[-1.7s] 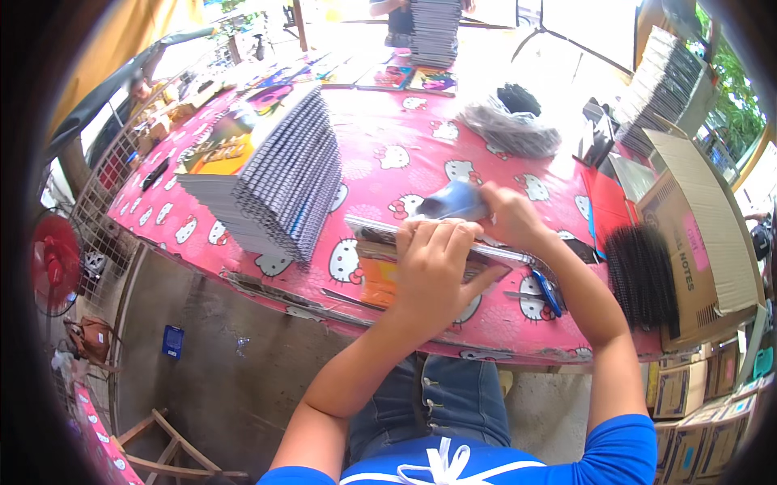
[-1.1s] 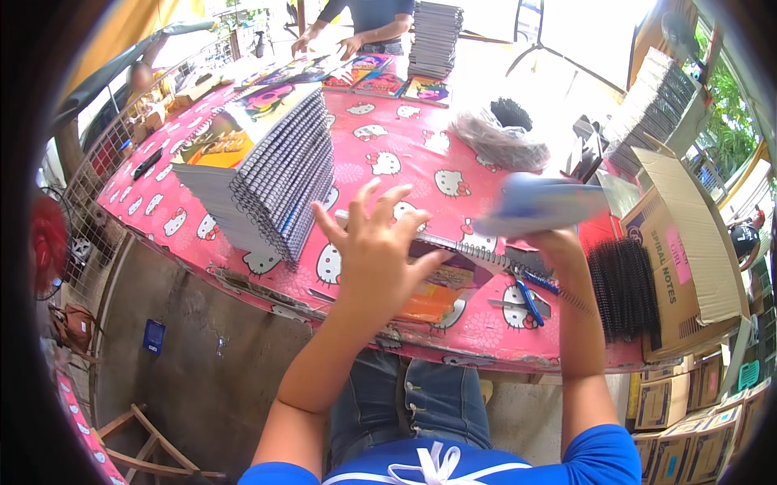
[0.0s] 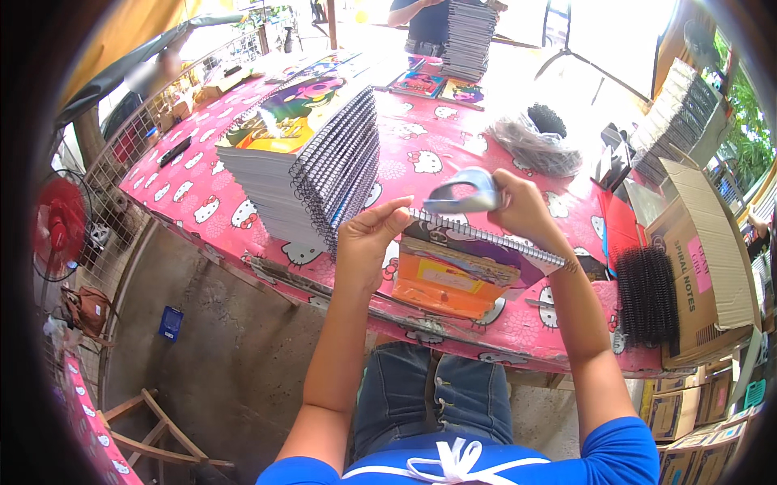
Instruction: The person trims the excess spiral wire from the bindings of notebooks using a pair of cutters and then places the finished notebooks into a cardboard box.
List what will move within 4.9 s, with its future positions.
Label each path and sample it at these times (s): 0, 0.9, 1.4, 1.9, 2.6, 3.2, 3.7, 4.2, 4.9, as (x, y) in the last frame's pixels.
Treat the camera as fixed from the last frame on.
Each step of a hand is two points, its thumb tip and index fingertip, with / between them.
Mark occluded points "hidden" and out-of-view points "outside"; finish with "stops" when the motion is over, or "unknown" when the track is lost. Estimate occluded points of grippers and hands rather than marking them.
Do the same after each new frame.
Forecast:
blue and grey slide sandal: (465, 194) (551, 219) stops
Glam Girl spiral notebook: (476, 252) (447, 247) (445, 245) (451, 241) (298, 113) (290, 114) stops
blue-handled wire cutters: hidden (559, 296) (501, 335) (549, 312) (550, 312) (551, 312) (551, 312) (557, 310) (348, 150)
orange notebook holder stand: (449, 281) (449, 281) (449, 281) (449, 281) (449, 281) (449, 281) (483, 149) (492, 150) (492, 150)
left hand: (406, 215)/(405, 201) (472, 313)/(491, 296) (465, 309)/(471, 299) (481, 311)/(486, 299) (196, 133)/(227, 123) (206, 192)/(185, 184) (278, 247)/(237, 231) (318, 195)/(269, 168) (309, 185)/(294, 168)
right hand: (494, 213)/(486, 184) (557, 306)/(574, 284) (503, 350)/(509, 317) (553, 326)/(565, 297) (361, 84)/(380, 70) (477, 277)/(441, 215) (509, 181)/(523, 142) (553, 327)/(561, 304) (352, 184)/(367, 147)

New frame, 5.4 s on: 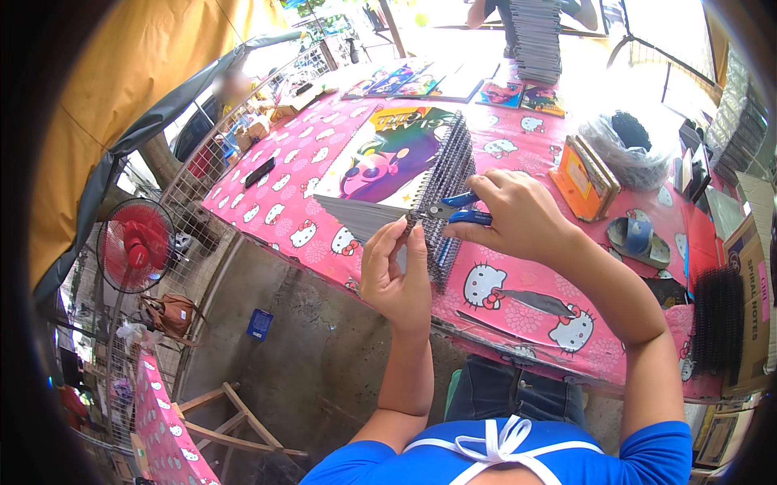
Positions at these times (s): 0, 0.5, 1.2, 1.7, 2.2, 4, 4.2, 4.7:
blue-handled wire cutters: (456, 210) (457, 218) (456, 231) (462, 234) (472, 240) (475, 249) (462, 254) (468, 262)
left hand: (415, 233)/(401, 220) (413, 235)/(395, 224) (410, 235)/(395, 229) (412, 238)/(399, 239) (415, 244)/(398, 242) (426, 258)/(403, 250) stops
right hand: (453, 231)/(481, 201) (446, 235)/(481, 207) (447, 249)/(487, 234) (452, 256)/(491, 237) (464, 261)/(495, 239) (460, 268)/(489, 241) (454, 277)/(481, 257) (461, 281)/(490, 265)

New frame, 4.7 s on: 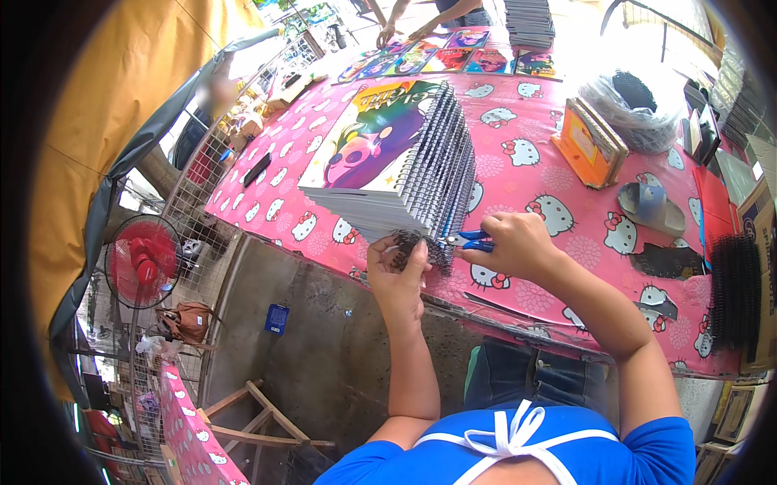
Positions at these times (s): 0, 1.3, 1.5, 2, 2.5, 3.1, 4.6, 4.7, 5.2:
blue-handled wire cutters: (471, 241) (476, 252) (482, 243) (472, 251) (473, 252) (482, 257) (481, 255) (483, 251) (473, 255)
bunch of black wire offcuts: (403, 250) (411, 261) (420, 263) (418, 264) (419, 265) (414, 270) (422, 275) stops
left hand: (422, 244)/(396, 236) (433, 257)/(411, 245) (441, 259)/(419, 248) (439, 257)/(422, 250) (442, 259)/(419, 249) (436, 265)/(416, 256) (442, 267)/(424, 260) stops

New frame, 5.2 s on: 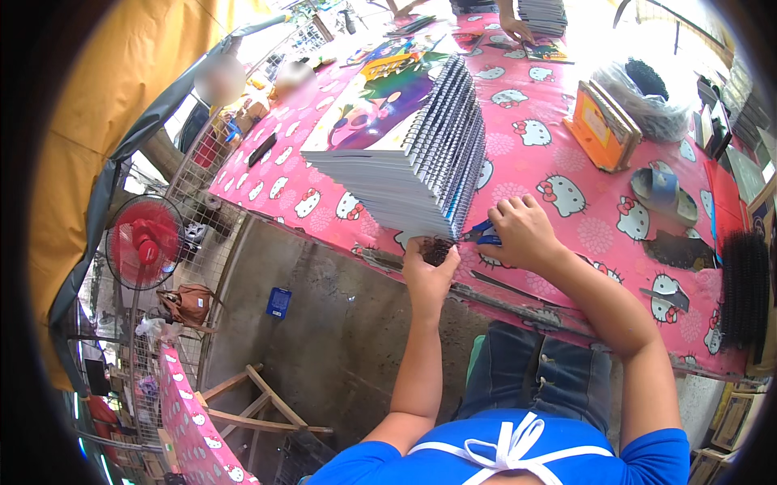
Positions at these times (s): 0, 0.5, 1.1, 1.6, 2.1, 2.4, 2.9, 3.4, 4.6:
blue-handled wire cutters: (483, 233) (488, 232) (483, 237) (579, 184) (575, 185) (576, 185) (581, 184) (579, 179) (570, 189)
bunch of black wire offcuts: (435, 251) (441, 249) (443, 244) (464, 256) (502, 240) (511, 218) (532, 178) (553, 135) hidden
left hand: (454, 247)/(437, 239) (456, 247)/(438, 241) (462, 248)/(444, 237) (478, 258)/(459, 241) (511, 250)/(494, 216) (524, 220)/(500, 183) (525, 220)/(519, 205) (544, 107)/(554, 116) (504, 45)/(460, 6)
right hand: (482, 248)/(502, 221) (487, 244)/(506, 215) (487, 250)/(514, 237) (590, 165)/(564, 187) (580, 169)/(556, 189) (582, 169)/(557, 189) (595, 159)/(563, 184) (590, 152)/(559, 179) (573, 177)/(562, 188)

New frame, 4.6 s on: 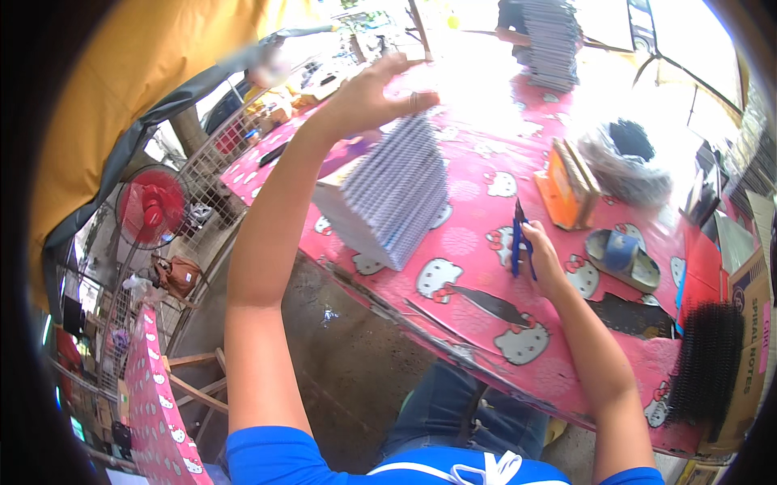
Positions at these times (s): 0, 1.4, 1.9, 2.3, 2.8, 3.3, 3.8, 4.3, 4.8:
blue-handled wire cutters: (520, 238) (402, 213) (404, 213) (406, 217) (412, 219) (419, 224) (419, 230) (414, 238) (422, 228)
left hand: (437, 103)/(424, 63) (412, 163)/(409, 159) (418, 169)/(409, 167) (415, 169)/(405, 168) (414, 166)/(405, 168) (414, 167)/(405, 164) (416, 168)/(406, 163) (415, 168)/(404, 163) (413, 167)/(402, 169)
right hand: (523, 227)/(513, 236) (403, 208)/(410, 215) (403, 222)/(414, 213) (404, 237)/(412, 202) (414, 232)/(421, 199) (420, 240)/(426, 209) (411, 241)/(422, 221) (412, 237)/(422, 237) (415, 240)/(427, 223)

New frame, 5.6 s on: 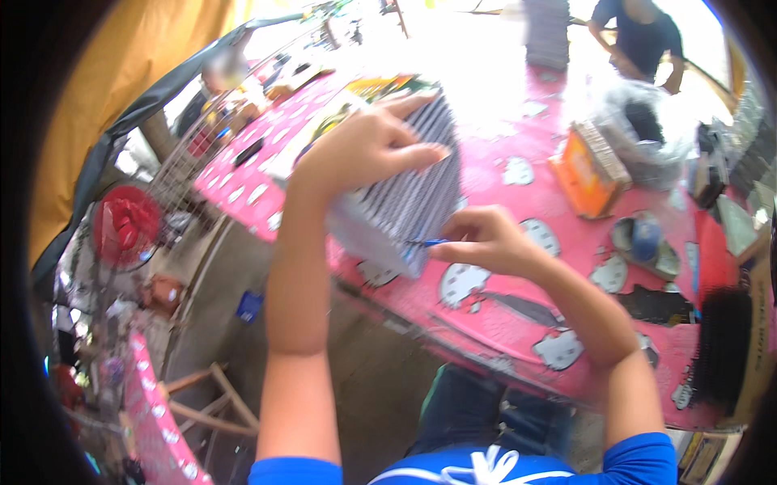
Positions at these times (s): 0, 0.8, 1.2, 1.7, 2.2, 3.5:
blue-handled wire cutters: (431, 244) (442, 246) (433, 243) (445, 250) (440, 264) (451, 255)
left hand: (434, 162)/(407, 161) (310, 210)/(316, 212) (318, 207)/(325, 211) (314, 207)/(324, 211) (313, 209)/(325, 215) (324, 205)/(327, 209)
right hand: (433, 256)/(441, 244) (445, 266)/(450, 230) (436, 258)/(441, 221) (445, 264)/(449, 235) (435, 253)/(444, 260) (447, 267)/(452, 244)

